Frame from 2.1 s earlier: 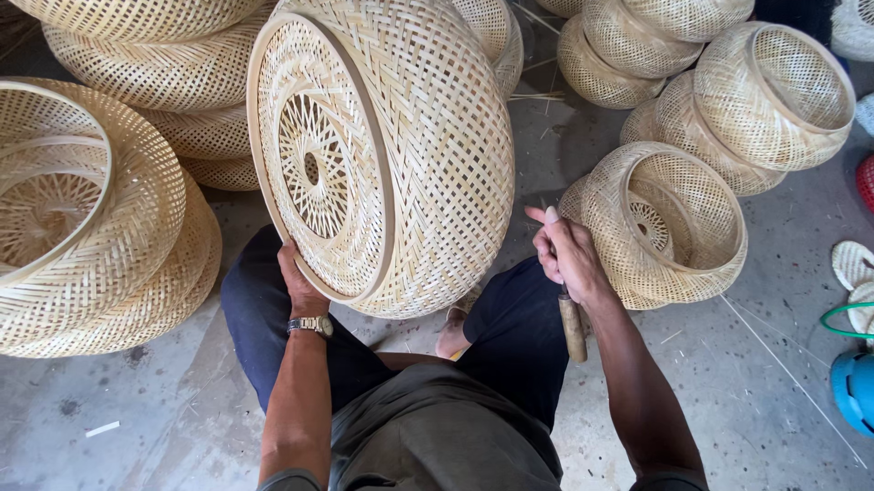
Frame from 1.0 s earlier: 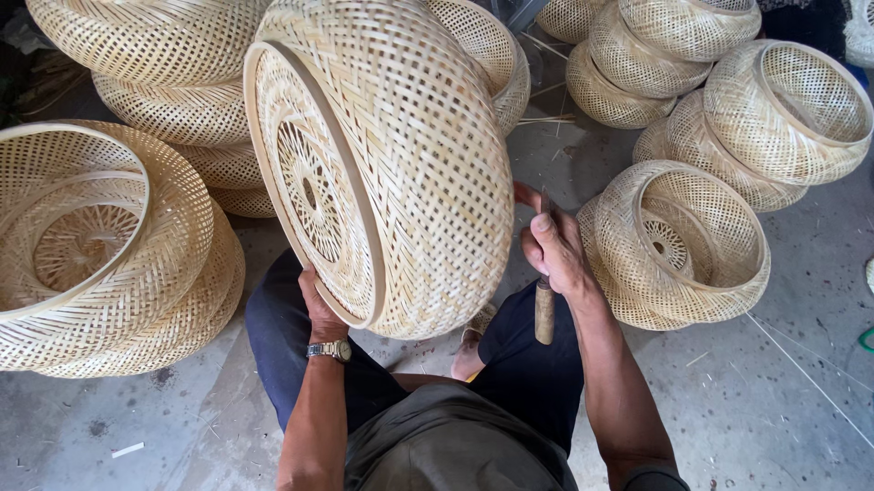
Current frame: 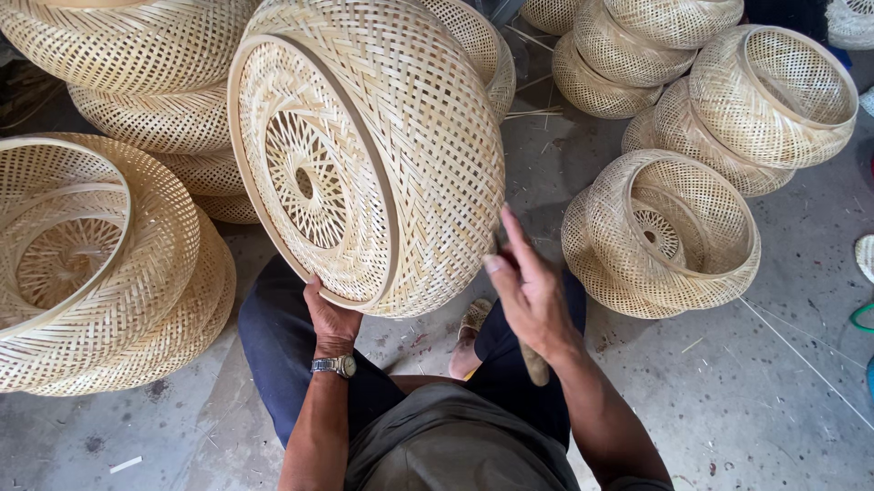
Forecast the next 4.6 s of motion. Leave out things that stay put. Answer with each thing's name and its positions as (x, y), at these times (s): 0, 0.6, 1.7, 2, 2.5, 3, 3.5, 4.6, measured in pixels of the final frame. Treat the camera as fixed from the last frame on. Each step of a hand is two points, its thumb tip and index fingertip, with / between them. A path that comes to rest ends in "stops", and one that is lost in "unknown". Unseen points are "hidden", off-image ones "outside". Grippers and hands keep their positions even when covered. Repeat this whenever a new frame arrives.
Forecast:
woven bamboo basket: (366, 153) (348, 153) (350, 150) (355, 155) (316, 151) stops
knife with wooden handle: (519, 308) (497, 298) (501, 290) (536, 289) (489, 303) (477, 306) (477, 303) (537, 316)
left hand: (314, 275)/(333, 251) (308, 278)/(325, 252) (306, 279)/(321, 255) (310, 278)/(327, 254) (303, 280)/(326, 253) (305, 282)/(322, 253) (302, 284)/(317, 254) (297, 279)/(322, 252)
right hand: (498, 257)/(512, 204) (450, 243)/(474, 184) (483, 222)/(489, 182) (514, 229)/(524, 184) (451, 263)/(466, 200) (441, 250)/(457, 188) (454, 235)/(467, 187) (503, 258)/(515, 223)

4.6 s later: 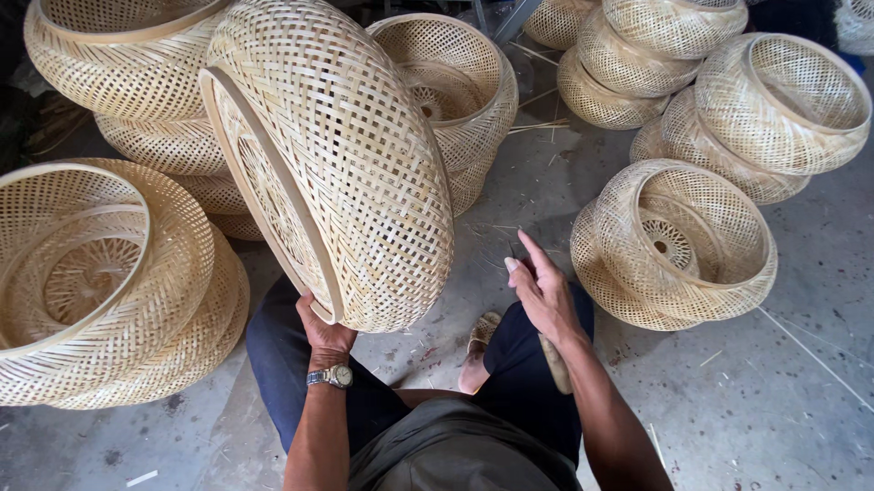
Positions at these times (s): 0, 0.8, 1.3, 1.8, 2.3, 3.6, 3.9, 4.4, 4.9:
woven bamboo basket: (329, 164) (346, 159) (330, 153) (373, 158) (376, 160) (389, 169) (389, 169) (387, 167) (366, 158)
knife with wooden handle: (542, 325) (497, 319) (494, 314) (551, 292) (557, 278) (597, 252) (600, 249) (561, 272) (525, 294)
left hand: (307, 289)/(332, 263) (313, 286)/(334, 260) (309, 290)/(324, 260) (311, 283)/(329, 259) (308, 269)/(338, 251) stops
right hand: (508, 267)/(519, 231) (465, 265)/(478, 209) (472, 244)/(482, 203) (558, 223)/(570, 192) (530, 250)/(534, 209) (476, 262)/(448, 211) (476, 264)/(446, 223) (488, 237)/(474, 196) (467, 251)/(472, 188)

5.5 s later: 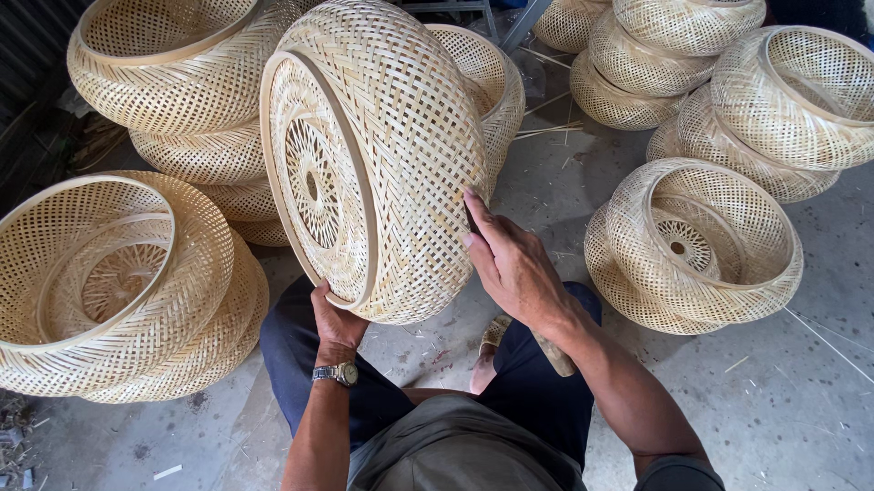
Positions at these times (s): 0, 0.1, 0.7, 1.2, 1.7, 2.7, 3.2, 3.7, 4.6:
woven bamboo basket: (374, 162) (373, 162) (373, 161) (373, 161) (376, 163) (424, 208) (395, 167) (385, 164) (369, 192)
knife with wooden handle: (519, 293) (517, 293) (529, 286) (519, 290) (556, 281) (627, 263) (530, 334) (515, 287) (469, 281)
left hand: (325, 279)/(348, 258) (325, 280)/(348, 260) (325, 286)/(344, 264) (326, 287)/(343, 264) (318, 285)/(333, 266) (326, 273)/(347, 265) (333, 270)/(363, 257) (324, 270)/(356, 257) (365, 287)/(411, 285)
right hand: (468, 239)/(468, 185) (468, 238)/(469, 185) (488, 230)/(492, 182) (476, 232)/(485, 180) (501, 244)/(496, 202) (605, 182)/(603, 146) (513, 266)/(496, 254) (489, 219)/(476, 213) (425, 231)/(426, 230)

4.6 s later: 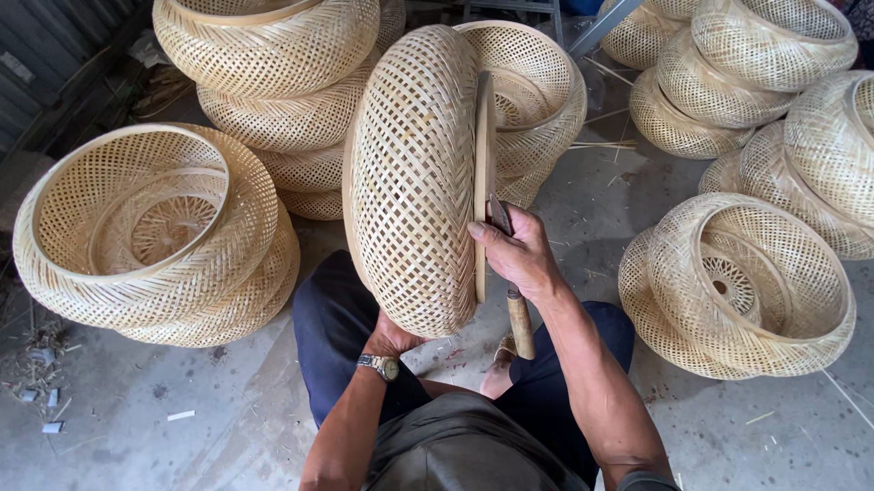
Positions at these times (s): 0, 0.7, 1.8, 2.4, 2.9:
woven bamboo basket: (419, 180) (461, 240) (476, 240) (484, 236) (513, 306)
knife with wooden handle: (512, 284) (524, 280) (557, 291) (571, 277) (616, 214)
left hand: (395, 273)/(439, 279) (369, 264)/(398, 260) (401, 248)/(428, 248) (421, 185)/(415, 151) (503, 283)/(510, 281)
right hand: (476, 227)/(476, 227) (496, 224)/(496, 227) (539, 246)/(533, 244) (534, 240)/(538, 246) (546, 260)/(527, 255)

